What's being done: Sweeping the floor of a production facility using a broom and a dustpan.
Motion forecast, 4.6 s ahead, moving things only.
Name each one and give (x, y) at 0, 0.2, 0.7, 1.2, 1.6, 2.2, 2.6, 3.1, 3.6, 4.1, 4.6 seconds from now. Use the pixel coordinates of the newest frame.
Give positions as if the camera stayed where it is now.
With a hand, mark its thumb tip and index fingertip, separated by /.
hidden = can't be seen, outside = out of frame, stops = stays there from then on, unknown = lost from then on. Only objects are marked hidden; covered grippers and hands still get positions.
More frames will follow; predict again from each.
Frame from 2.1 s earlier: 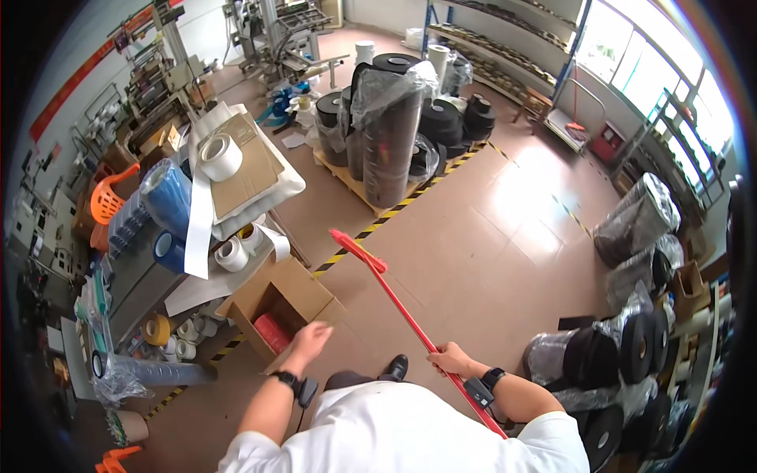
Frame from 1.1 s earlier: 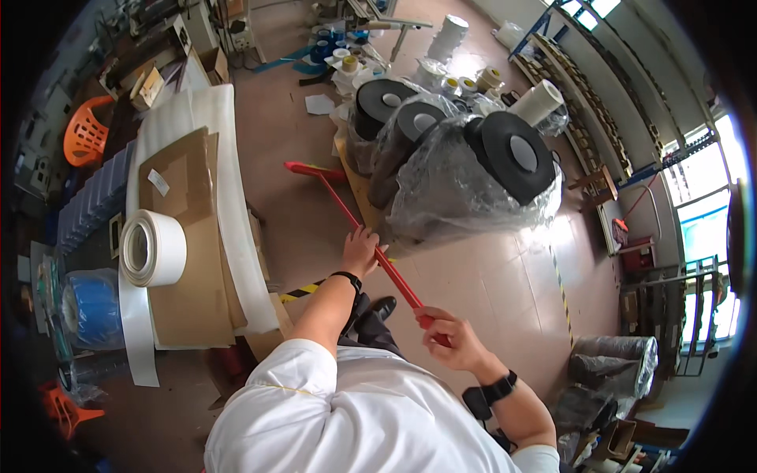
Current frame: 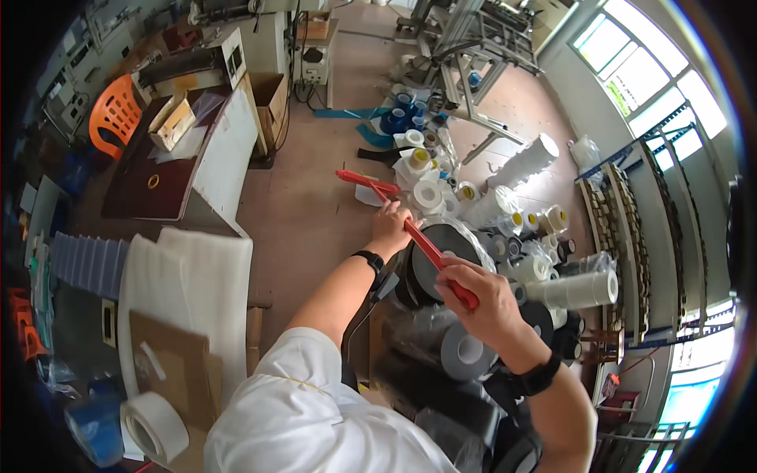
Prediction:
red long-handled broom: (387, 201) (374, 181) (360, 169) (324, 96) (306, 93) (266, 103) (281, 253) (289, 141) (341, 53) (373, 19) (410, 16)
left hand: (418, 221)/(406, 221) (403, 211)/(393, 213) (419, 182)/(415, 187) (350, 118)/(342, 124) (319, 111)/(318, 120) (274, 112)/(277, 121) (301, 223)/(299, 229) (334, 109)/(327, 119) (353, 75)/(348, 85) (377, 44)/(374, 51) (416, 40)/(409, 43)
right hand: (440, 291)/(444, 279) (415, 234)/(417, 224) (518, 85)/(517, 96) (372, 101)/(367, 93) (333, 35)/(332, 33) (284, 43)/(280, 45) (270, 118)/(277, 125) outside (381, 13)/(373, 16) outside outside

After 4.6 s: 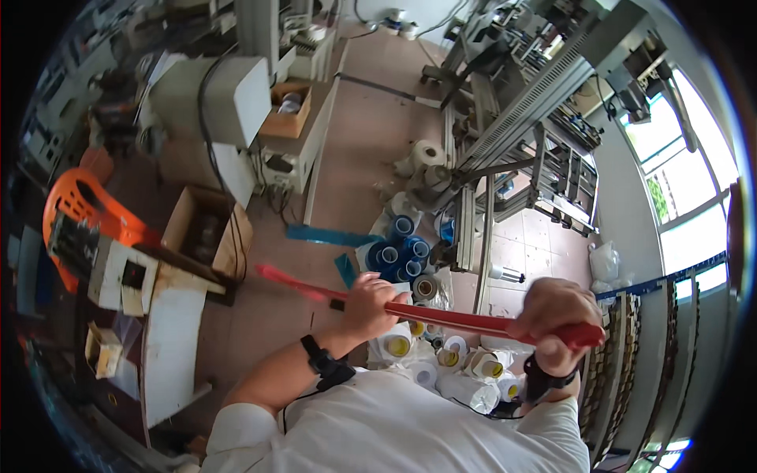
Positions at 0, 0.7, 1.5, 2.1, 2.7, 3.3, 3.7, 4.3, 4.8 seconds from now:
red long-handled broom: (390, 307) (384, 153) (393, 56) (389, 28) (375, 36) (352, 35) (339, 34) (369, 39) (332, 21)
left hand: (406, 293)/(391, 298) (408, 201)/(398, 199) (407, 90)/(401, 88) (403, 50)/(397, 49) (398, 50)/(393, 52) (373, 43)/(371, 45) (355, 43)/(354, 45) (401, 36)/(400, 38) (347, 32)/(345, 33)
right hand: (544, 349)/(535, 326) (434, 195)/(437, 184) (425, 67)/(427, 63) (427, 34)/(424, 29) (428, 25)/(425, 28) (406, 25)/(402, 27) (383, 21)/(380, 25) (427, 14)/(425, 17) (381, 15)/(376, 16)

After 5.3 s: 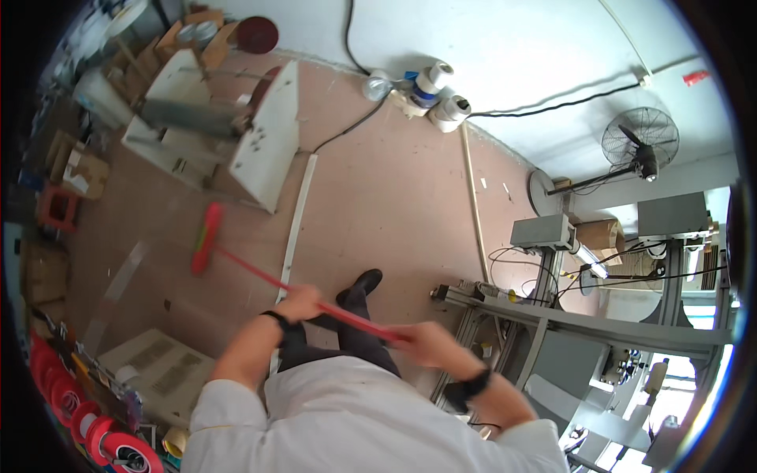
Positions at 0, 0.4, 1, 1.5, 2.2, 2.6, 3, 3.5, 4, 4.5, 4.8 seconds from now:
red long-handled broom: (284, 286) (464, 280) (500, 161) (514, 118) (578, 134) (595, 145) (534, 83) (429, 18) (351, 26) (409, 16) (399, 6)
left hand: (327, 313)/(316, 308) (446, 300)/(427, 295) (513, 217)/(499, 210) (520, 169)/(508, 165) (567, 176)/(560, 171) (591, 195)/(586, 190) (553, 130)/(543, 126) (460, 55)/(451, 59) (380, 51)/(378, 50) (445, 41)/(437, 44) (427, 38)/(423, 40)
right hand: (400, 345)/(392, 331) (579, 281)/(572, 285) (627, 242)/(618, 255) (605, 162)/(606, 165) (622, 157)/(625, 158) (629, 131)/(635, 140) (643, 106)/(638, 117) outside/(525, 3) (456, 24)/(451, 28) outside outside/(498, 1)

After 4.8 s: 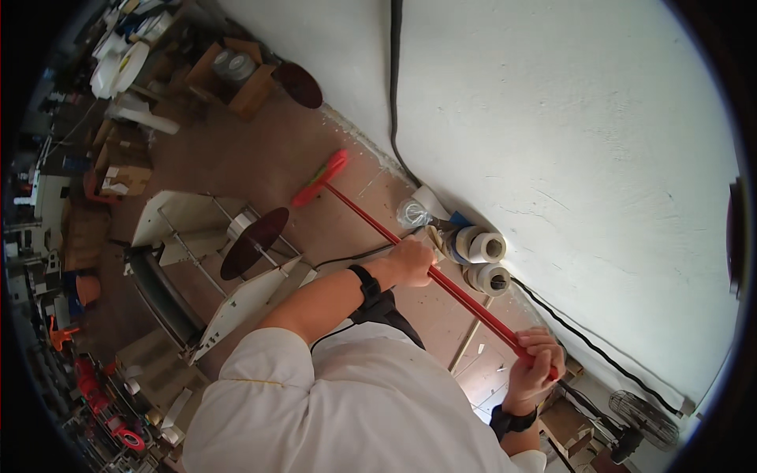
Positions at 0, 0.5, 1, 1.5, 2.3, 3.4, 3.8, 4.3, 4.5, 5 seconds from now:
red long-handled broom: (390, 236) (413, 235) (292, 120) (215, 116) (174, 118) (142, 73) (125, 83) (109, 147) (98, 154) (96, 169)
left hand: (434, 275)/(430, 272) (463, 280)/(453, 277) (358, 147)/(356, 148) (273, 120)/(273, 120) (227, 105)/(226, 108) (191, 50)/(189, 56) (157, 50)/(160, 51) (135, 120)/(138, 123) (120, 122)/(123, 129) (127, 140)/(130, 145)
right hand: (556, 355)/(539, 358) (599, 367)/(579, 360) (418, 82)/(414, 104) (293, 14)/(293, 36) (213, 17)/(221, 32) outside (98, 16)/(101, 19) (97, 70)/(102, 72) (87, 71)/(93, 71) (72, 106)/(79, 105)

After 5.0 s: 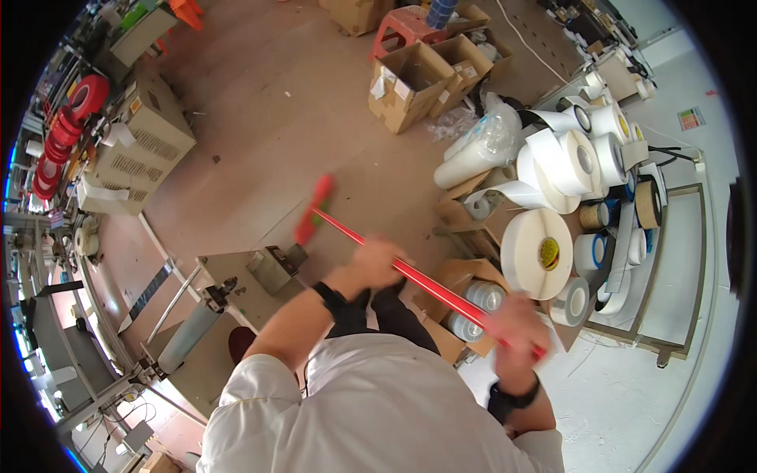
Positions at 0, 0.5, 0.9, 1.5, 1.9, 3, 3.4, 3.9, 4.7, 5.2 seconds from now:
red long-handled broom: (358, 239) (480, 171) (427, 109) (374, 27) (304, 20) (232, 1) (214, 13) (188, 37) (195, 54) (189, 5)
left hand: (404, 269)/(395, 266) (509, 225)/(497, 218) (467, 153)/(463, 154) (428, 59)/(424, 62) (352, 44)/(349, 46) outside (249, 9)/(245, 12) (227, 29)/(225, 33) (214, 77)/(211, 84) (222, 3)/(218, 6)
right hand: (514, 329)/(501, 336) (661, 237)/(641, 236) (585, 89)/(569, 102) outside outside outside outside outside outside outside

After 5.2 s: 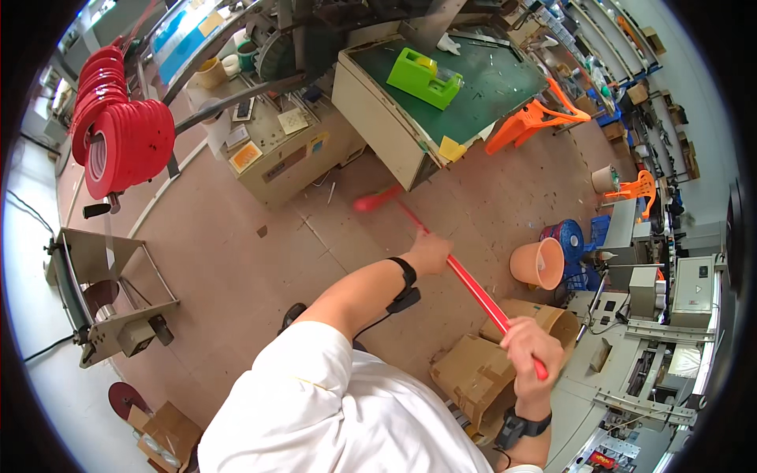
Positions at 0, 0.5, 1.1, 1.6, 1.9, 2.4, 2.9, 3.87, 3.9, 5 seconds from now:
red long-handled broom: (422, 229) (346, 277) (493, 228) (499, 258) (459, 391) (428, 389) (462, 410) (554, 344) (555, 339) (532, 242)
left hand: (444, 264)/(443, 255) (378, 293)/(373, 289) (496, 271)/(488, 267) (472, 296)/(470, 292) (416, 434)/(416, 426) (375, 403)/(376, 399) (415, 433)/(416, 429) (520, 374)/(518, 370) (525, 368)/(522, 364) (496, 257)/(490, 256)
right hand: (525, 347)/(523, 359) (529, 317)/(518, 330) (623, 356)/(610, 366) (530, 388)/(516, 393) outside outside outside (579, 446)/(572, 443) (584, 437)/(577, 434) (594, 231)/(591, 238)

